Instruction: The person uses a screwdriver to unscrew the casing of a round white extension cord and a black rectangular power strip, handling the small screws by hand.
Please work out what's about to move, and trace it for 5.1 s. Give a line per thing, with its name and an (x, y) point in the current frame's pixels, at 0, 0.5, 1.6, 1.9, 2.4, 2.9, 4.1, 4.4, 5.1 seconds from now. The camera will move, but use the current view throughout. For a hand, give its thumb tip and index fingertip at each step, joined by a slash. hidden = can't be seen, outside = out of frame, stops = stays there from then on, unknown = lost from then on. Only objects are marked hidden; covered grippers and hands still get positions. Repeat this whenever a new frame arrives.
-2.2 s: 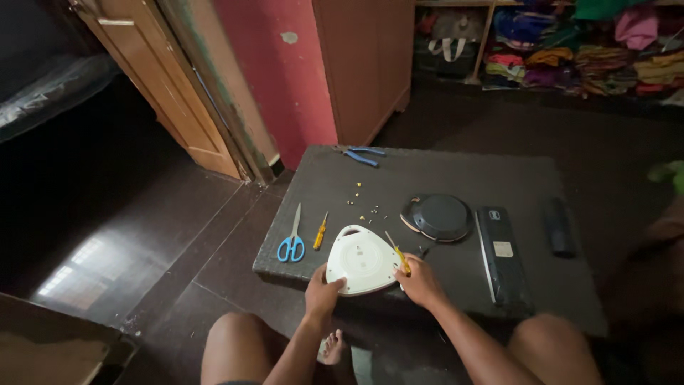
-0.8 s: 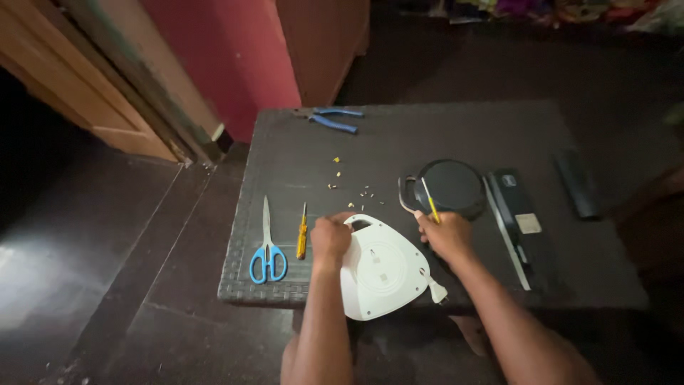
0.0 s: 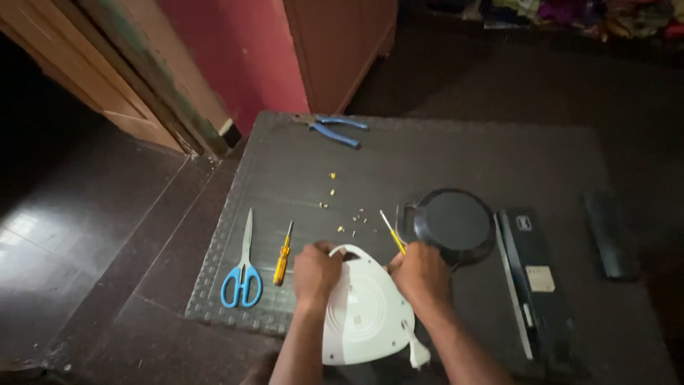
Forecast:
white extension cord reel: (363, 308) (376, 306) stops
yellow-handled screwdriver: (394, 234) (413, 209) (395, 219) (402, 215) (400, 217) (402, 215) (391, 221) (381, 228) (382, 224)
left hand: (341, 246)/(333, 247) (359, 252)/(367, 252) (369, 249)/(376, 250) (368, 250)/(375, 251) (371, 250)/(378, 252) (368, 250)/(366, 247) (369, 254)/(365, 248) (368, 253)/(367, 249) (363, 247)/(365, 250)
right hand: (395, 258)/(402, 262) (382, 236)/(383, 235) (375, 247)/(378, 244) (383, 241)/(385, 240) (380, 242)/(383, 241) (377, 239)/(384, 243) (375, 246)/(378, 244) (377, 245)/(379, 243) (374, 250)/(375, 246)

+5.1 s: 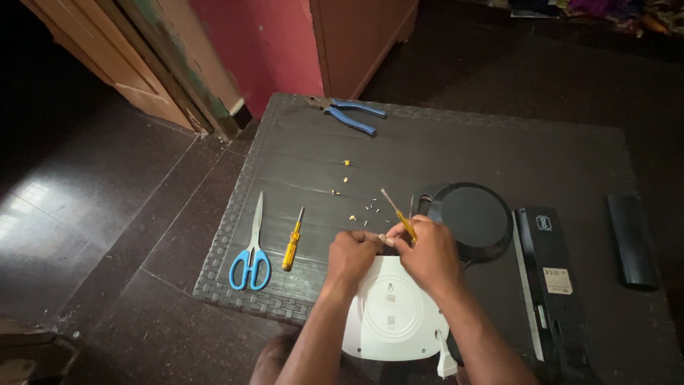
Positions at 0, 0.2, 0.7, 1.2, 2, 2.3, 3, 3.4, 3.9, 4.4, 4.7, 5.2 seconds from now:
yellow-handled screwdriver: (401, 216) (404, 216) (412, 198) (424, 207) (413, 208) (414, 208) (400, 216) (394, 218) (405, 214) (400, 216) (390, 220) (391, 221)
right hand: (391, 242)/(392, 238) (392, 236)/(396, 234) (413, 222)/(403, 214) (417, 200)/(406, 203) (405, 207)/(435, 162) (407, 208)/(436, 163) (384, 216)/(401, 182) (381, 215)/(390, 189) (385, 207)/(407, 179) (384, 210)/(396, 189) (389, 210)/(382, 182) (392, 208)/(382, 186)

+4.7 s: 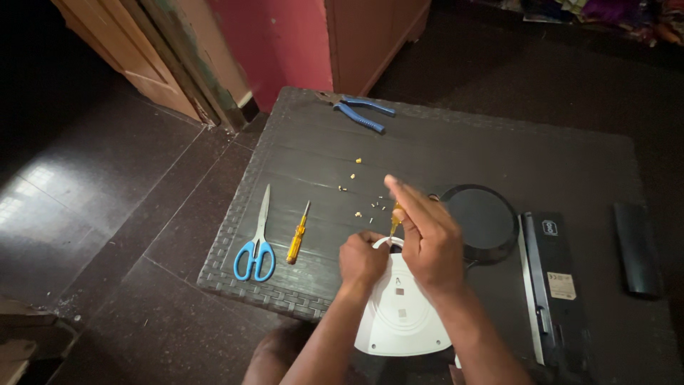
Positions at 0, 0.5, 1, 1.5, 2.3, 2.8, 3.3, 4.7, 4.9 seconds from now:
yellow-handled screwdriver: (397, 220) (397, 222) (405, 218) (402, 217) (409, 213) (350, 225) (358, 221) (409, 207) (449, 204)
left hand: (388, 241)/(384, 241) (388, 243)/(385, 241) (387, 241)/(384, 239) (389, 242)/(383, 241) (388, 242)/(385, 241) (389, 244)/(386, 240) (355, 229)/(354, 219) (372, 217)/(360, 195) (376, 235)/(373, 226)
right hand: (399, 210)/(393, 182) (402, 208)/(393, 186) (392, 215)/(400, 186) (387, 216)/(400, 199) (394, 212)/(410, 176) (427, 223)/(402, 200) (391, 241)/(394, 226) (409, 216)/(412, 192) (452, 202)/(486, 167)

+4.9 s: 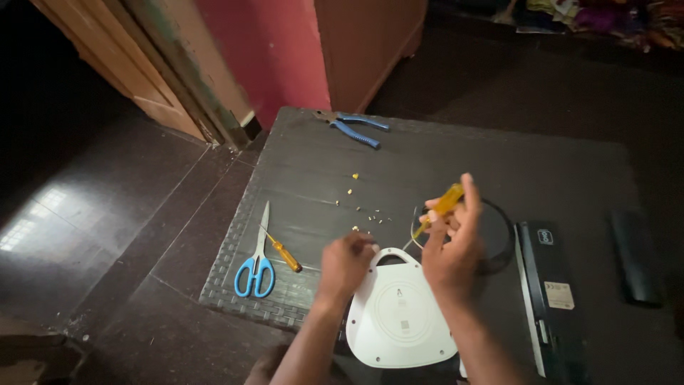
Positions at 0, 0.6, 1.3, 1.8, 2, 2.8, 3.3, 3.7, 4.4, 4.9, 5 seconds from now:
yellow-handled screwdriver: (435, 214) (414, 219) (409, 224) (409, 224) (408, 224) (402, 226) (393, 228) (396, 230) (394, 226) (445, 225) (442, 232)
left hand: (369, 246)/(367, 238) (386, 250)/(384, 243) stops
right hand: (437, 212)/(466, 178) (418, 212)/(432, 189) (417, 216)/(422, 193) (420, 215)/(419, 194) (418, 215)/(416, 195) (394, 220)/(415, 211) (391, 219)/(390, 201) (388, 221)/(392, 199) (377, 223)/(399, 219) (458, 200)/(453, 199) (451, 204)/(437, 207)

